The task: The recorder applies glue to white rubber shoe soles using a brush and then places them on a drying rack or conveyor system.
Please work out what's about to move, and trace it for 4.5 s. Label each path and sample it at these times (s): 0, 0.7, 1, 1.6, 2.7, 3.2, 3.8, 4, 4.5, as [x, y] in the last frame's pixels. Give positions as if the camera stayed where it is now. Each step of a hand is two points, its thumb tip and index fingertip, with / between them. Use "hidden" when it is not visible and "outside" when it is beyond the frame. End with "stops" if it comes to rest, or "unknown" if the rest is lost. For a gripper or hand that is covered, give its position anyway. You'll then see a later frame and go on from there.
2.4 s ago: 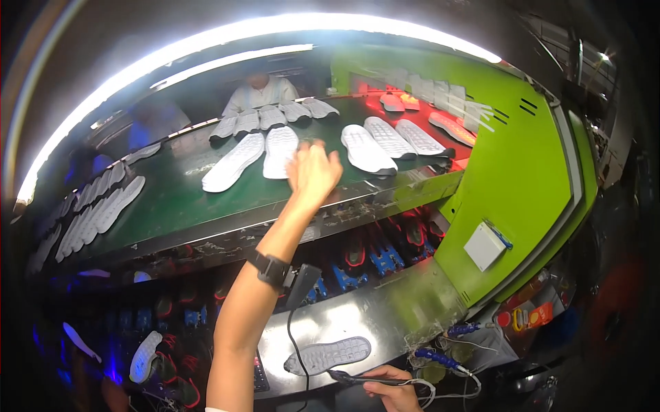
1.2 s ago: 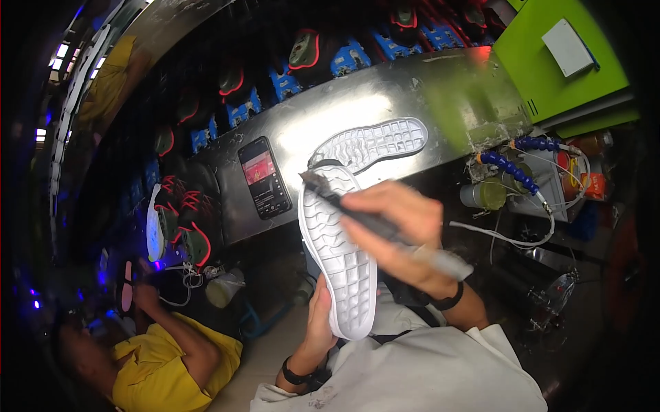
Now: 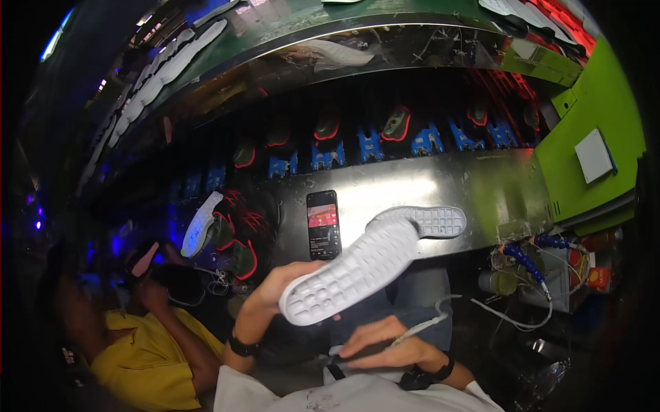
black glue brush with tube: [366, 350] [374, 281] [394, 301] [403, 365] [372, 371] [497, 244] [493, 295] [495, 293] [411, 297]
white rubber shoe sole: [353, 273] [357, 299] [359, 299] [415, 273] [409, 262] [431, 231] outside outside hidden
white rubber shoe sole: outside outside outside outside outside outside outside [344, 30] [349, 306]
left hand: [315, 266]/[347, 278] [321, 316]/[346, 288] [317, 316]/[357, 294] [330, 268]/[400, 255] [313, 262]/[372, 246] [365, 255]/[404, 210] outside [332, 81]/[291, 63] [335, 331]/[360, 318]
right hand: [355, 364]/[346, 354] [369, 288]/[374, 270] [376, 310]/[379, 298] [389, 368]/[390, 352] [372, 383]/[365, 360] [462, 253]/[468, 237] [485, 305]/[492, 285] [492, 309]/[495, 291] [399, 296]/[405, 276]

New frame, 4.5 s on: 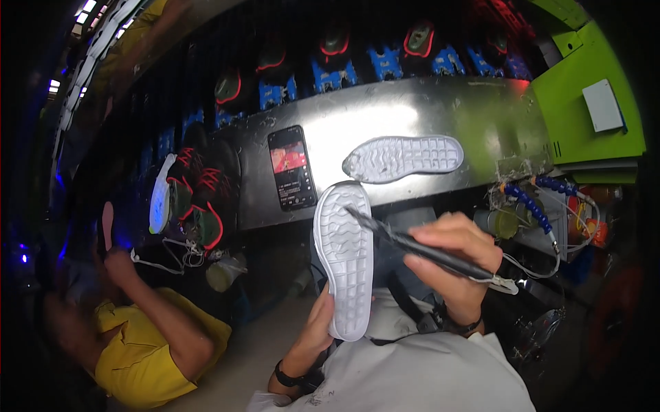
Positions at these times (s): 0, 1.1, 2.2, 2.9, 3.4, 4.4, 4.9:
black glue brush with tube: [428, 252] [384, 351] [421, 315] [438, 338] [421, 339] [524, 233] [483, 237]
white rubber shoe sole: [344, 260] [339, 227] [388, 223] [426, 240] [424, 208] hidden hidden
white rubber shoe sole: hidden hidden hidden hidden hidden outside [197, 9]
left hand: [332, 292]/[358, 272] [299, 238]/[332, 222] [331, 245]/[361, 196] [365, 230]/[410, 206] [326, 220]/[387, 166] unknown
right hand: [411, 250]/[419, 225] [382, 358]/[373, 354] [405, 316]/[409, 301] [425, 336]/[425, 322] [408, 348]/[407, 327] [513, 249]/[524, 226] [482, 249]/[488, 229]

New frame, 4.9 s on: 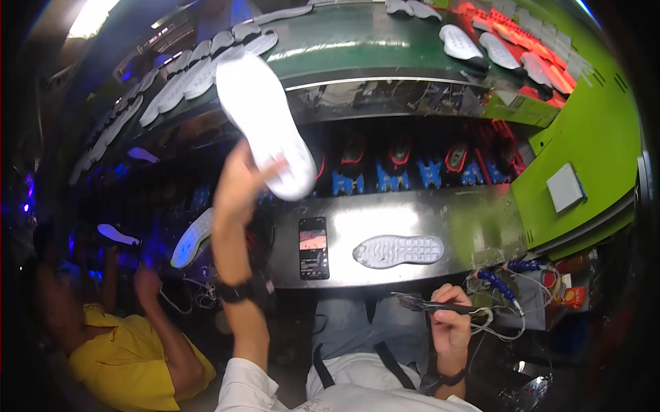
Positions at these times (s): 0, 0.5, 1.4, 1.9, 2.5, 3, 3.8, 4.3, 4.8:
black glue brush with tube: [438, 306] [395, 296] [374, 357] [407, 310] [380, 364] [398, 367] [364, 383] [426, 275] [439, 308]
white rubber shoe sole: [265, 124] [343, 318] [382, 311] [345, 300] [362, 290] [395, 293] [406, 288] [376, 265] [437, 39]
left hand: [283, 170]/[270, 144] [332, 341]/[348, 328] [345, 293]/[370, 303] [311, 312]/[347, 294] [319, 305]/[361, 287] [327, 282]/[378, 275] [303, 289]/[359, 280] [320, 278]/[366, 256] [333, 48]/[312, 19]
right hand: [437, 314]/[442, 300] [387, 301]/[395, 285] [360, 366]/[357, 354] [392, 308]/[402, 295] [370, 355]/[371, 342] [397, 367]/[397, 354] [355, 400]/[348, 376] [411, 267]/[420, 255] [435, 317]/[439, 303]

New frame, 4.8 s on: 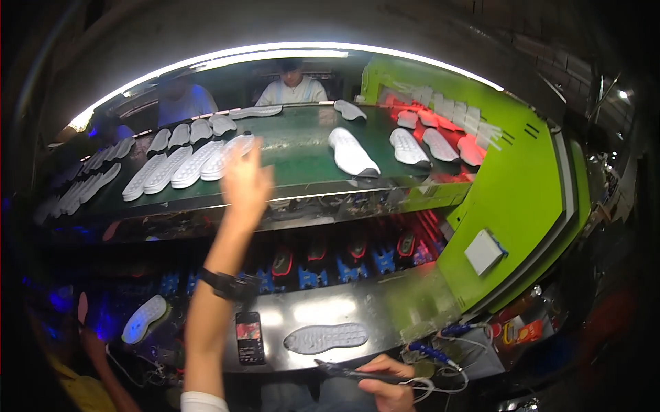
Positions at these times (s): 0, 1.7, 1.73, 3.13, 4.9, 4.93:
black glue brush with tube: [363, 375] outside outside outside [357, 362] [349, 379]
white rubber shoe sole: [223, 159] [317, 367] [319, 370] [305, 369] [316, 343] [312, 336]
left hand: [268, 166]/[252, 140] [290, 368]/[323, 367] [293, 370]/[320, 368] [267, 378]/[306, 367] [278, 358]/[307, 330] [278, 346]/[309, 317]
right hand: [360, 382]/[362, 372] outside outside outside/[301, 408] [336, 355]/[341, 342] [334, 370]/[339, 356]

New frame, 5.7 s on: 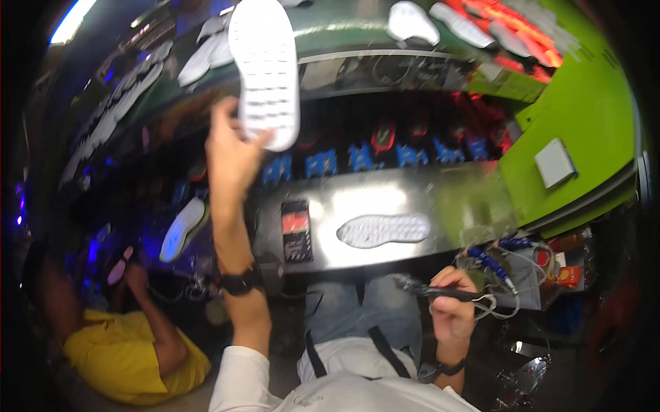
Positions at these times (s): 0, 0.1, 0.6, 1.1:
black glue brush with tube: [441, 291] [436, 288] [389, 267] [378, 337]
white rubber shoe sole: [265, 72] [302, 169] [352, 307] [350, 270]
left hand: [268, 137]/[242, 109] [320, 228]/[314, 192] [322, 331]/[345, 317] [322, 281]/[360, 272]
right hand: [437, 303]/[442, 284] [436, 300]/[440, 284] [380, 280]/[385, 264] [366, 340]/[368, 324]

